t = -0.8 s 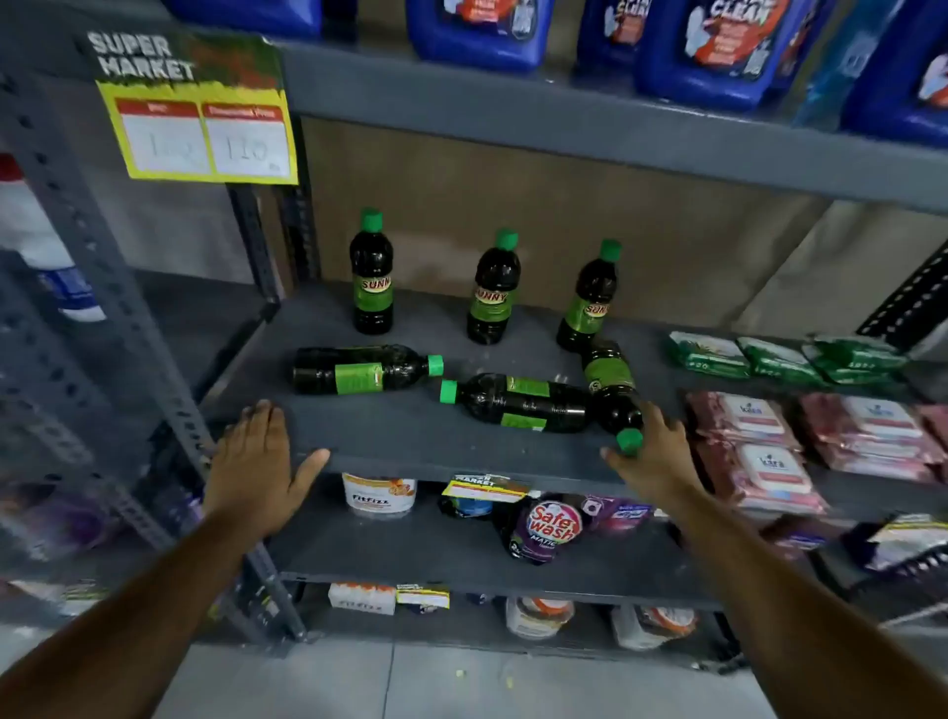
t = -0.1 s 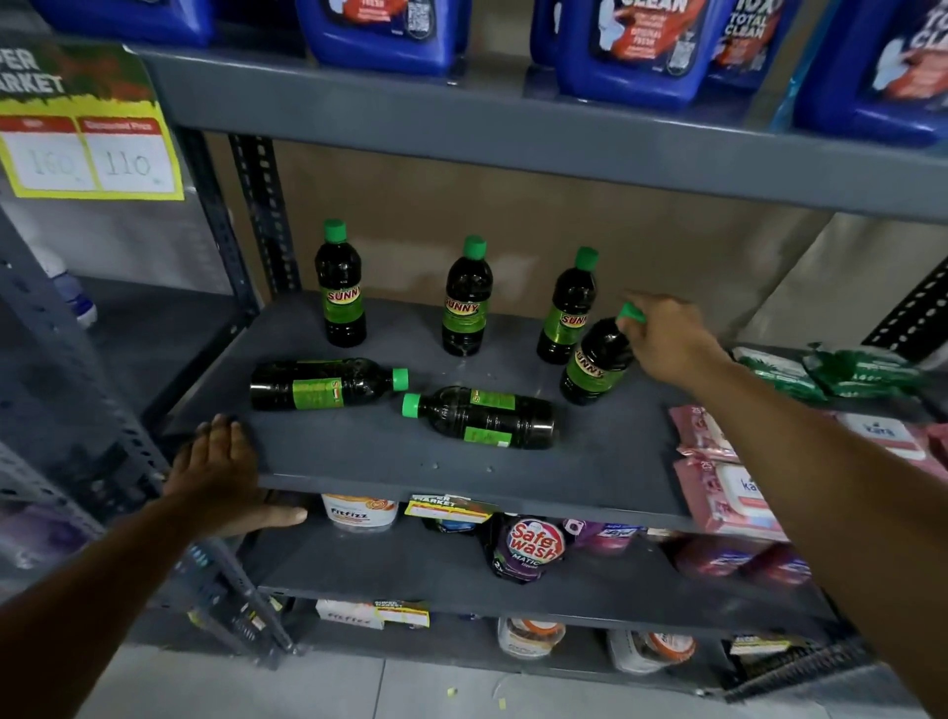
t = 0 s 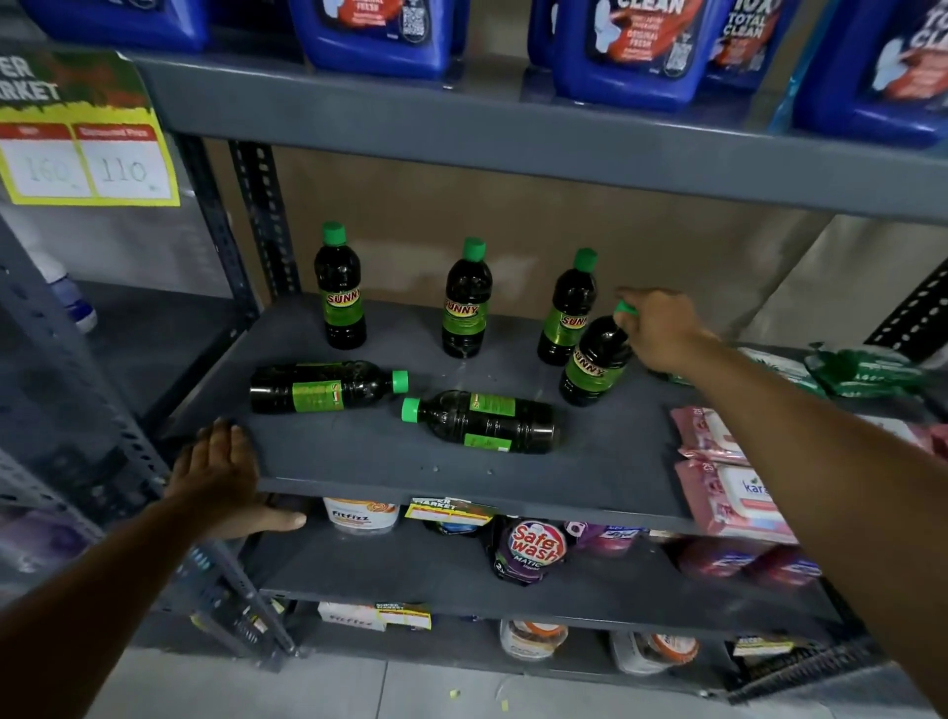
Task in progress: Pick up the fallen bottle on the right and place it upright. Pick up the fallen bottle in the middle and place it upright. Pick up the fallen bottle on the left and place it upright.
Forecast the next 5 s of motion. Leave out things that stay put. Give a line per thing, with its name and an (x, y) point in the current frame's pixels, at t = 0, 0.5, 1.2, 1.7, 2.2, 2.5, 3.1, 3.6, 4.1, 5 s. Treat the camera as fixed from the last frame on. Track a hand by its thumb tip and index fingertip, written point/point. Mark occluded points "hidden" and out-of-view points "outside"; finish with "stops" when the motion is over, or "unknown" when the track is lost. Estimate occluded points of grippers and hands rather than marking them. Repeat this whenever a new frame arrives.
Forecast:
dark Sunny bottle with green cap: (483, 421) (483, 421) (483, 421) (469, 384) (484, 360) (485, 357) (470, 355) stops
dark Sunny bottle with green cap: (324, 387) (324, 387) (324, 387) (324, 387) (324, 387) (324, 387) (324, 387) (326, 379) (302, 344) (321, 347)
left hand: (315, 513)/(233, 421) (305, 517)/(238, 418) (301, 517)/(234, 425) (301, 516)/(234, 425) (297, 518)/(237, 426) (296, 522)/(236, 426) (293, 527)/(237, 422) (289, 528)/(244, 420) (279, 509)/(235, 405) (279, 502)/(238, 406)
right hand: (620, 312)/(621, 300) (579, 347)/(623, 317) (569, 366)/(613, 319) (468, 414)/(499, 369) (446, 400)/(495, 361) (450, 397)/(503, 360) (378, 410)/(385, 373) (391, 376)/(392, 345) (297, 317)/(296, 263) (301, 404)/(328, 353)

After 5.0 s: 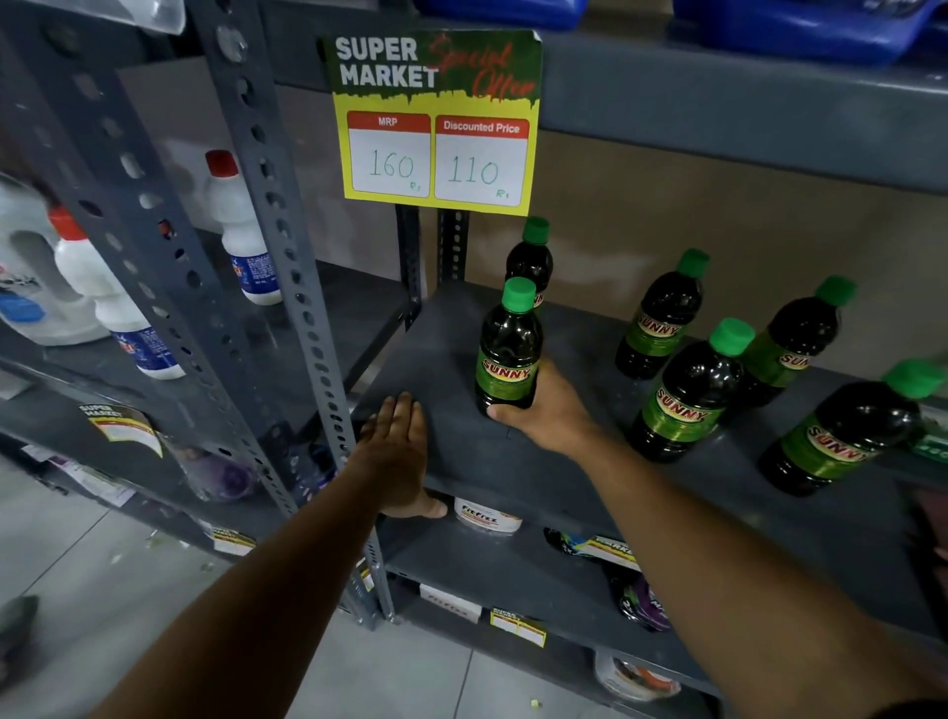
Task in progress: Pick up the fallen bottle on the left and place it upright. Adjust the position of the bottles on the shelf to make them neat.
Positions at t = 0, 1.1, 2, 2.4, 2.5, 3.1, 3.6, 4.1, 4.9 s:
dark Sunny bottle with green cap: (844, 431) (844, 431) (844, 431) (844, 431) (844, 431) (844, 431) (846, 428) (844, 456) (855, 497)
dark Sunny bottle with green cap: (689, 394) (689, 394) (689, 388) (683, 389) (678, 396) (663, 438) stops
dark Sunny bottle with green cap: (510, 351) (483, 408) stops
right hand: (486, 410)/(511, 358) (470, 470)/(493, 410) (640, 432)/(701, 402) (628, 438)/(684, 419) (625, 445)/(680, 424) (600, 493)/(669, 450) (773, 446)/(869, 445) (777, 493)/(833, 479) (779, 537)/(839, 518)

